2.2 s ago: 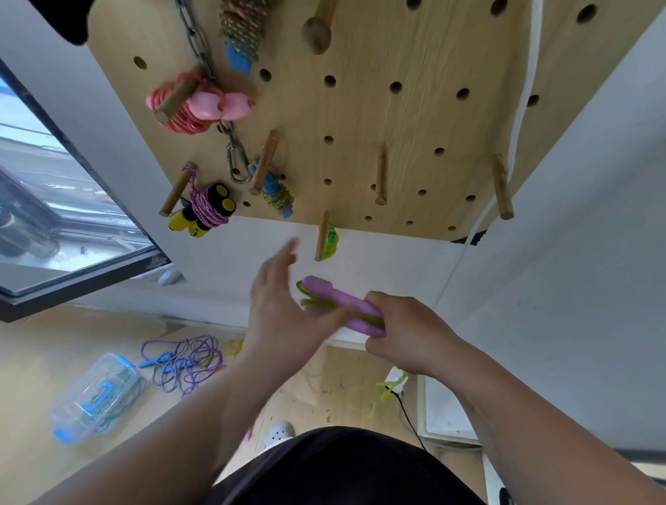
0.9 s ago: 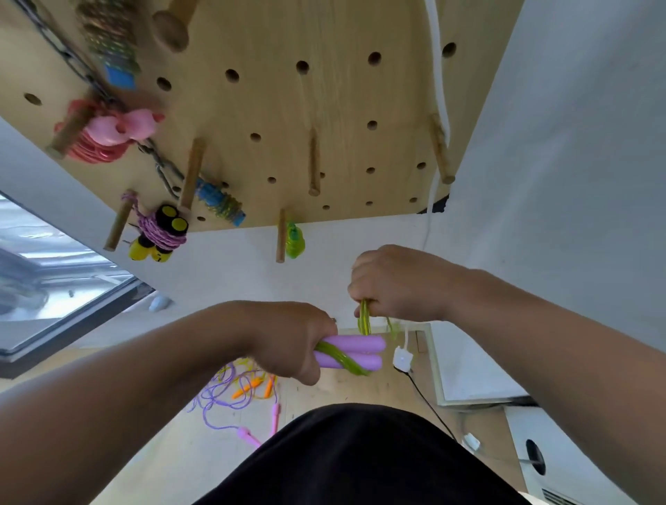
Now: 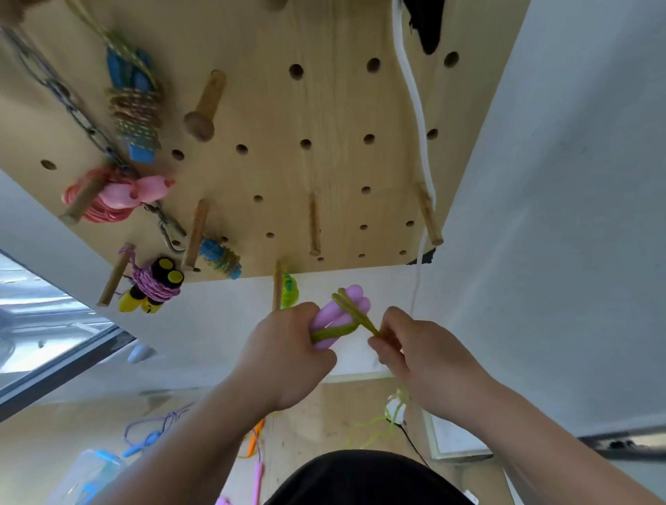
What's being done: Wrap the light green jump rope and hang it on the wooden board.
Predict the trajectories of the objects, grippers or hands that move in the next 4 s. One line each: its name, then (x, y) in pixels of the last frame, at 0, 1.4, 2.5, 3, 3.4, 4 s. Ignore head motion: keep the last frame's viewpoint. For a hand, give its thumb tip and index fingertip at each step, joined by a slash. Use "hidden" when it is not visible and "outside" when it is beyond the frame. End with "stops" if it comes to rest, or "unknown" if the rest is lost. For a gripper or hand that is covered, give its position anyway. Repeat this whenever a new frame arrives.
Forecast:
light green jump rope with purple handles: (331, 321) (362, 399) (241, 424) (213, 459) (250, 399) (221, 399)
left hand: (323, 344)/(314, 338) (338, 405)/(338, 401) (247, 479)/(242, 450) (214, 503)/outside (276, 456)/(241, 382) (218, 435)/(234, 403)
right hand: (372, 335)/(387, 345) (390, 373)/(409, 382) (286, 408)/(278, 390) (225, 417)/(238, 408) (252, 365)/(271, 373) (241, 373)/(237, 344)

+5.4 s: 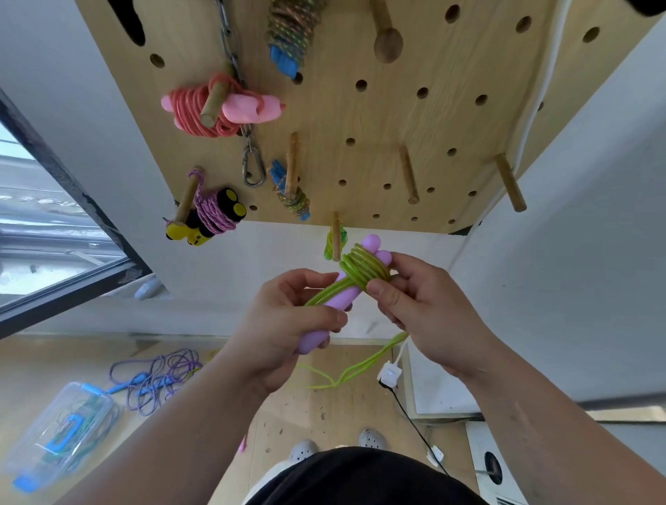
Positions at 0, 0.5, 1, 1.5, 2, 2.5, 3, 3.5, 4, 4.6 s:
light green jump rope with purple handles: (344, 292) (358, 291) (354, 266) (344, 278) (342, 286) (350, 287) (333, 326) (290, 298) (287, 296) (310, 302)
left hand: (344, 325)/(340, 287) (355, 314)/(366, 297) (334, 290)/(329, 267) (351, 314)/(325, 292) (342, 320)/(321, 299) (336, 325)/(346, 306) (314, 333)/(333, 334) (280, 338)/(272, 299) (281, 335)/(275, 297) (288, 330)/(309, 314)
right hand: (369, 278)/(360, 272) (380, 284)/(371, 269) (377, 248)/(380, 281) (364, 280)/(356, 278) (374, 289)/(387, 310) (374, 292)/(380, 300) (341, 316)/(348, 333) (290, 287)/(305, 325) (306, 301)/(325, 334) (334, 302)/(359, 324)

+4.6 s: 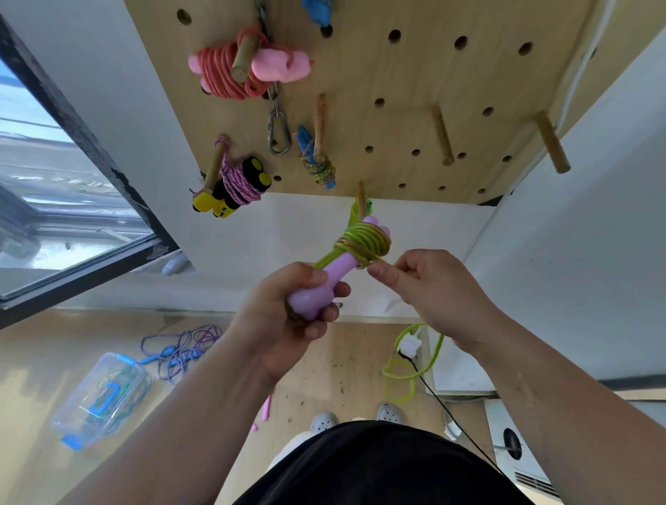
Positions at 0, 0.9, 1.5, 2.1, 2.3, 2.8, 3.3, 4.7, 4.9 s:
light green jump rope with purple handles: (343, 263) (429, 275) (513, 289) (595, 312) (568, 298) (547, 289) (530, 298) (581, 272) (533, 255)
left hand: (325, 286)/(341, 276) (413, 310)/(393, 272) (528, 312)/(484, 303) (570, 309)/(610, 345) (546, 295)/(552, 321) (514, 331)/(519, 305) (528, 341)/(485, 310) (589, 308)/(548, 292) (519, 259)/(488, 281)
right hand: (368, 263)/(391, 287) (444, 261)/(450, 306) (545, 290)/(535, 313) (624, 314)/(592, 307) (606, 301)/(571, 283) (578, 291)/(559, 293) (588, 321)/(592, 342) (623, 287)/(602, 279) (616, 304)/(607, 312)

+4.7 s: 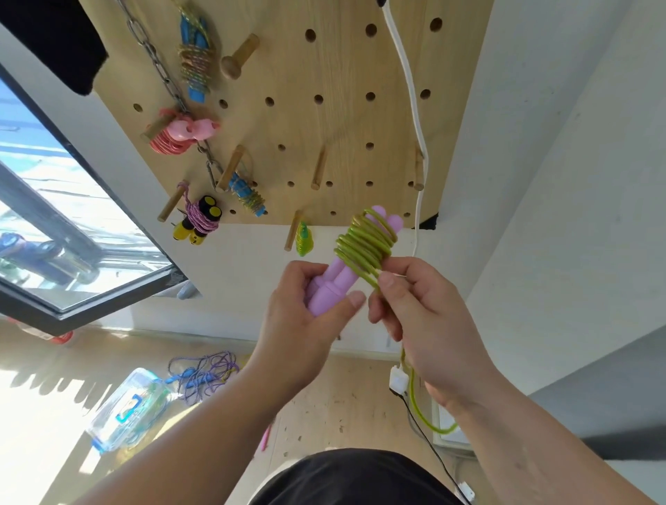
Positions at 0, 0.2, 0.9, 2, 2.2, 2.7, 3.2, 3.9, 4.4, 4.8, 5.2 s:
light green jump rope with purple handles: (352, 261) (312, 248) (369, 278) (354, 281) (358, 275) (330, 261) (340, 272) (338, 270) (352, 279) (352, 281) (340, 271)
left hand: (363, 293)/(335, 280) (306, 253)/(308, 275) (341, 272)/(383, 310) (325, 276)/(361, 307) (327, 269)/(347, 283) (320, 285)/(304, 276) (306, 268)/(346, 278) (338, 306)/(306, 273) (338, 285)/(358, 317) (337, 284)/(353, 314) (340, 280)/(332, 298)
right hand: (385, 274)/(368, 267) (380, 288)/(369, 295) (393, 292)/(381, 297) (372, 298)/(364, 278) (369, 286)/(365, 271) (359, 283)/(342, 273) (355, 276)/(366, 261) (350, 284)/(339, 261) (362, 291)/(383, 232) (368, 299)/(366, 293) (358, 315)/(364, 313)

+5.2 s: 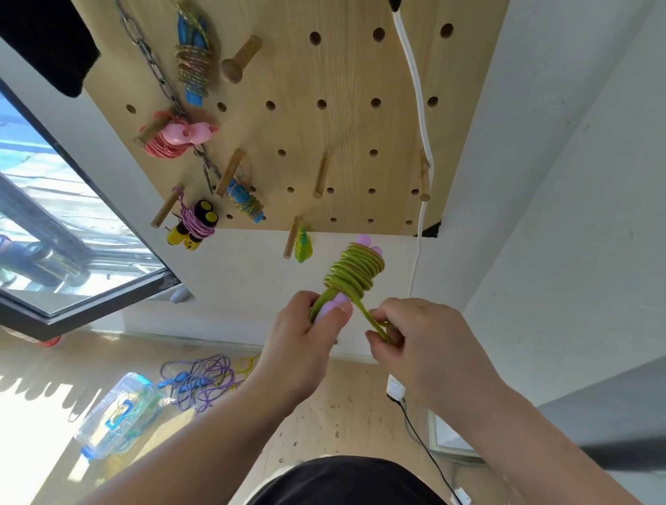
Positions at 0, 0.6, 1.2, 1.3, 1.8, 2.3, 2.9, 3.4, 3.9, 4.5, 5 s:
light green jump rope with purple handles: (344, 286) (362, 277) (370, 280) (373, 276) (383, 306) (342, 324) (279, 352) (216, 349) (174, 345) (169, 345) (156, 353)
left hand: (345, 297)/(336, 314) (335, 279)/(380, 318) (349, 277)/(370, 308) (354, 277)/(367, 309) (356, 260)/(346, 331) (334, 273)/(353, 306) (313, 302)/(305, 319) (231, 359)/(253, 333) (187, 329)/(206, 320) (183, 362)/(205, 328) (163, 323)/(191, 349)
right hand: (364, 334)/(371, 332) (374, 301)/(399, 303) (396, 293)/(383, 286) (395, 290)/(382, 272) (388, 325)/(394, 295) (373, 317)/(367, 332) (302, 332)/(322, 320) (228, 332)/(256, 327) (204, 336)/(215, 322) (198, 329)/(204, 336) (168, 305)/(187, 291)

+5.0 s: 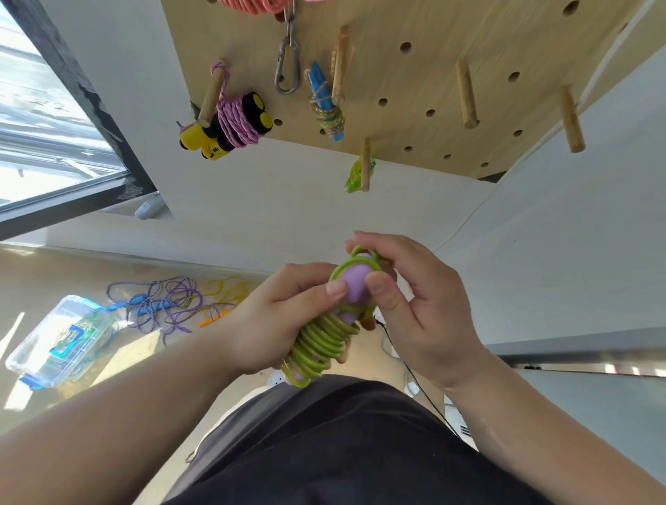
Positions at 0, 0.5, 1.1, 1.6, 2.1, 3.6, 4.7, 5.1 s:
light green jump rope with purple handles: (333, 320) (338, 306) (353, 311) (350, 256) (368, 274) (365, 272) (350, 264) (353, 262)
left hand: (344, 283)/(353, 310) (355, 263)/(365, 290) (372, 267)/(366, 300) (366, 264)/(348, 223) (383, 292)/(362, 236) (362, 217)/(369, 235) (333, 196)/(354, 220) (344, 196)/(359, 221)
right hand: (369, 264)/(354, 241) (373, 241)/(356, 239) (392, 222)/(371, 236) (403, 228)/(396, 237) (380, 261)/(394, 257) (381, 237)/(381, 236) (380, 258)/(403, 230) (368, 257)/(372, 256)

